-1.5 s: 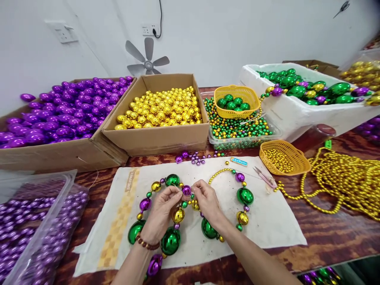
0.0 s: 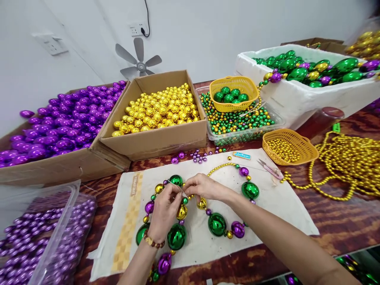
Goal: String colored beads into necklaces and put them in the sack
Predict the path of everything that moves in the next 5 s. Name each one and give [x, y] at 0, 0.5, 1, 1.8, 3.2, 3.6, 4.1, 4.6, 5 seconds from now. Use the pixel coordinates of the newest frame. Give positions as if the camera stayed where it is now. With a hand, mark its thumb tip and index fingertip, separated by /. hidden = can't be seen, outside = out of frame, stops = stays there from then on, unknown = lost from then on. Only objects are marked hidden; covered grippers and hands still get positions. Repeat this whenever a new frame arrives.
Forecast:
left hand: [184, 194]/[182, 196] [180, 190]/[179, 191] [172, 187]/[171, 189] [185, 193]/[184, 193] unknown
right hand: [187, 193]/[183, 196] [200, 181]/[198, 182] [224, 177]/[225, 180] [166, 154]/[165, 156] [180, 189]/[177, 191] [181, 184]/[179, 185] [179, 184]/[178, 187] [207, 176]/[205, 178] [203, 179]/[204, 181]

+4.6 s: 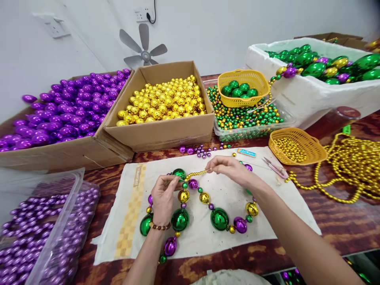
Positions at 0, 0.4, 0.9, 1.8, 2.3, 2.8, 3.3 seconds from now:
pink thread snips: [274, 169] [274, 169] [274, 169] [275, 167] [272, 168] [270, 164] [192, 180]
left hand: [178, 179]/[176, 180] [182, 176]/[180, 179] [187, 181]/[186, 184] [183, 170]/[178, 173] stops
right hand: [213, 171]/[211, 172] [209, 174]/[210, 176] [188, 169]/[188, 172] [281, 171]/[282, 172] [277, 171]/[279, 170] [273, 169]/[270, 168] [197, 178]/[201, 178]

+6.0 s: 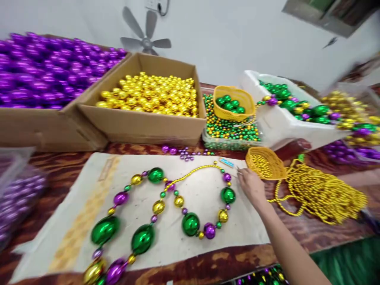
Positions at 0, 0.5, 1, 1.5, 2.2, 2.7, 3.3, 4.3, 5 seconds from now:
green, purple and gold bead necklace: [178, 202] [178, 202] [179, 202] [179, 203] [165, 183] stops
pink thread snips: [239, 170] [242, 173] [244, 177] stops
blue lighter: [227, 163] [226, 160] [206, 161] [181, 184] [158, 149] hidden hidden hidden hidden
right hand: [241, 173]/[239, 171] [229, 163]/[229, 160] [208, 166]/[205, 160] [173, 193]/[178, 193] [156, 151]/[155, 154] [151, 141]/[157, 152] [151, 147]/[158, 154] [150, 149]/[157, 152] [150, 149]/[157, 152]

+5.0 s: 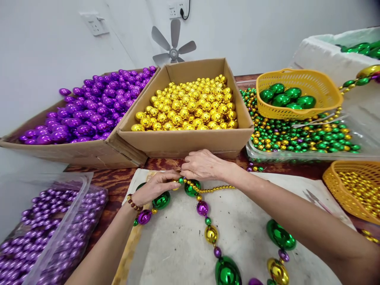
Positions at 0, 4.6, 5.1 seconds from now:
green, purple and gold bead necklace: [202, 209] hidden outside
left hand: [182, 184]/[188, 180] outside outside

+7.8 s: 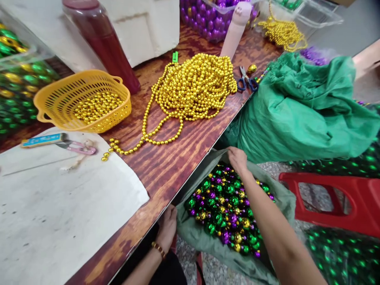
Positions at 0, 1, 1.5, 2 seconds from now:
gray-green sack of necklaces: [232, 212] [229, 206] [225, 207] [225, 208]
right hand: [227, 150]/[225, 149] [244, 267]/[244, 262] outside [286, 213]/[288, 211]

